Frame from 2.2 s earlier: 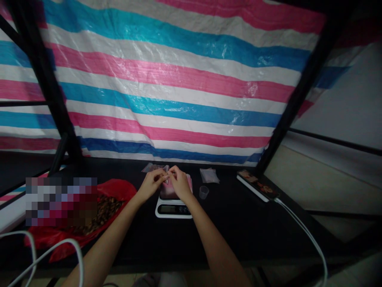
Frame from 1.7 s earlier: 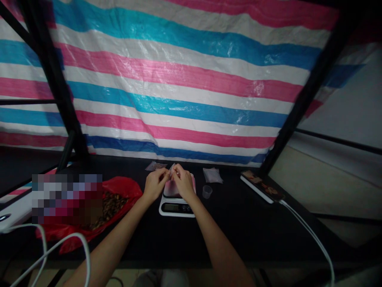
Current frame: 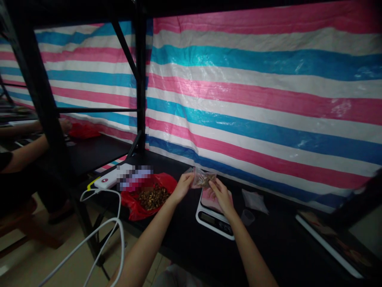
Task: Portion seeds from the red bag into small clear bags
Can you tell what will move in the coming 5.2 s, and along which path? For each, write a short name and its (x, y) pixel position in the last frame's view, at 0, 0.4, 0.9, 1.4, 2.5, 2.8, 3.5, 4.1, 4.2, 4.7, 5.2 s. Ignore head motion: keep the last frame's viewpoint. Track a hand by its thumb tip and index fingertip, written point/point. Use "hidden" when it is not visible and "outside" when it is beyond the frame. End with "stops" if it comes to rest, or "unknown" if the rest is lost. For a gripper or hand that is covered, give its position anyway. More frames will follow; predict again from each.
small clear zip bag: (203, 178) (180, 181) (154, 178) (155, 180) (152, 178) (152, 176) (155, 178) (151, 175) (151, 175) (151, 175) (155, 178)
left hand: (197, 174)/(202, 176) (163, 183)/(164, 171) (148, 187)/(150, 175) (150, 186)/(153, 181) (146, 181)/(147, 176) (146, 180)/(146, 174) (149, 181)/(150, 177) (146, 186)/(146, 183) (146, 185)/(146, 183) (146, 185)/(144, 184) (150, 180)/(145, 169)
right hand: (209, 181)/(207, 179) (182, 182)/(181, 183) (162, 176)/(161, 170) (164, 175)/(164, 172) (155, 183)/(156, 181) (155, 185)/(155, 183) (156, 183)/(156, 183) (159, 181)/(159, 180) (159, 181)/(159, 181) (158, 181)/(159, 177) (162, 184)/(163, 182)

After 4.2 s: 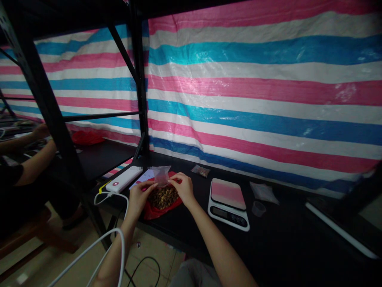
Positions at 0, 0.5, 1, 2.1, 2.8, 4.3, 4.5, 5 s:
small clear zip bag: (161, 175) (161, 175) (166, 178) (225, 173) (224, 180) (220, 186) stops
left hand: (158, 185)/(156, 183) (157, 184)/(155, 185) (161, 179)/(156, 169) (217, 166)/(216, 169) (217, 173)/(213, 174) (219, 175)/(216, 175) stops
right hand: (169, 180)/(169, 180) (168, 180)/(169, 177) (173, 182)/(174, 180) (234, 174)/(232, 174) (234, 175)/(232, 174) (228, 179)/(226, 180) (230, 177)/(227, 179) (230, 177)/(227, 179)

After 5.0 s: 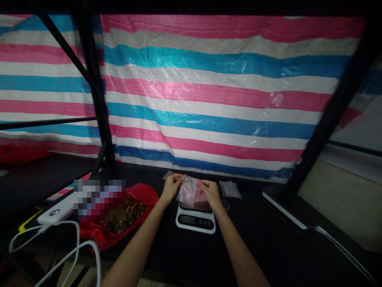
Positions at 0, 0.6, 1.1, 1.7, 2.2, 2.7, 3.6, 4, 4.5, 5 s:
left hand: (185, 178)/(186, 179) (186, 177)/(186, 179) (188, 179)/(186, 180) (189, 179)/(187, 181) (190, 180)/(190, 181) (191, 181)/(191, 183) (192, 183)/(192, 185) (191, 181)/(191, 183) (188, 180)/(188, 183) (188, 179)/(188, 182)

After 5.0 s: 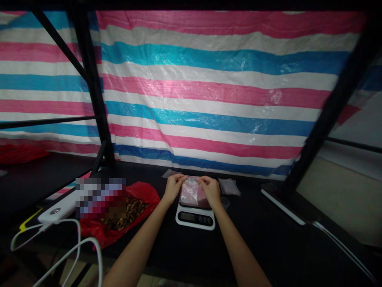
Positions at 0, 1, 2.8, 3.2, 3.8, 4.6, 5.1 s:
small clear zip bag: (190, 191) (191, 197) (189, 184) (215, 173) (229, 186) stops
small clear zip bag: (170, 173) (170, 173) (170, 173) (170, 173) (170, 173) (176, 176) (197, 176)
left hand: (187, 177)/(187, 180) (192, 181)/(190, 185) (182, 172)/(183, 178) (182, 177)/(182, 174) (176, 184)/(176, 175) (172, 176)/(175, 177) (191, 179)/(192, 175)

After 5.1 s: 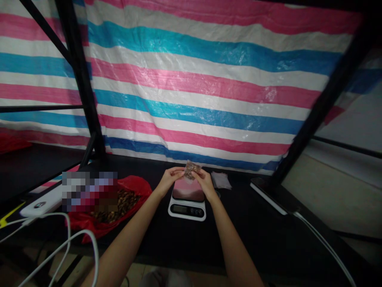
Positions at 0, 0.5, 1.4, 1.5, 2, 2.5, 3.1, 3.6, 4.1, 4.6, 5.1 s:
small clear zip bag: (190, 170) (193, 170) (181, 171) (181, 171) (181, 171) (185, 173) (181, 177) (127, 188) (49, 199) (45, 211) (51, 201)
left hand: (185, 173)/(186, 169) (188, 178)/(187, 180) (187, 179)/(185, 184) (187, 179)/(185, 183) (188, 179)/(186, 184) (187, 177)/(186, 183) (183, 175)/(185, 175) (139, 178)/(146, 178) (89, 190)/(95, 181) (102, 196)/(106, 189) (104, 197)/(107, 190)
right hand: (192, 172)/(190, 169) (195, 171)/(198, 165) (186, 178)/(187, 177) (187, 178)/(186, 177) (188, 177)/(186, 178) (190, 176)/(189, 179) (188, 175)/(187, 177) (155, 185)/(154, 182) (118, 185)/(118, 181) (114, 181)/(110, 183) (110, 176)/(105, 177)

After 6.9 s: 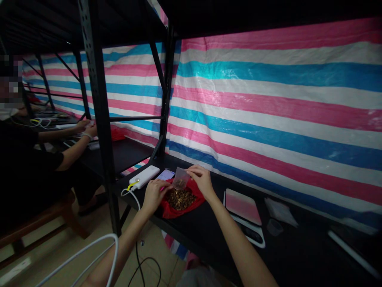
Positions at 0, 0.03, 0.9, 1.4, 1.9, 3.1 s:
left hand: (172, 187)/(172, 187) (172, 187)/(172, 187) (170, 187)/(170, 185) (168, 185)/(169, 185) (172, 185)/(171, 187) (171, 184)/(166, 178)
right hand: (187, 173)/(184, 172) (186, 173)/(184, 172) (184, 174)/(181, 173) (184, 181)/(184, 173) (184, 183)/(184, 183) (188, 181)/(188, 182)

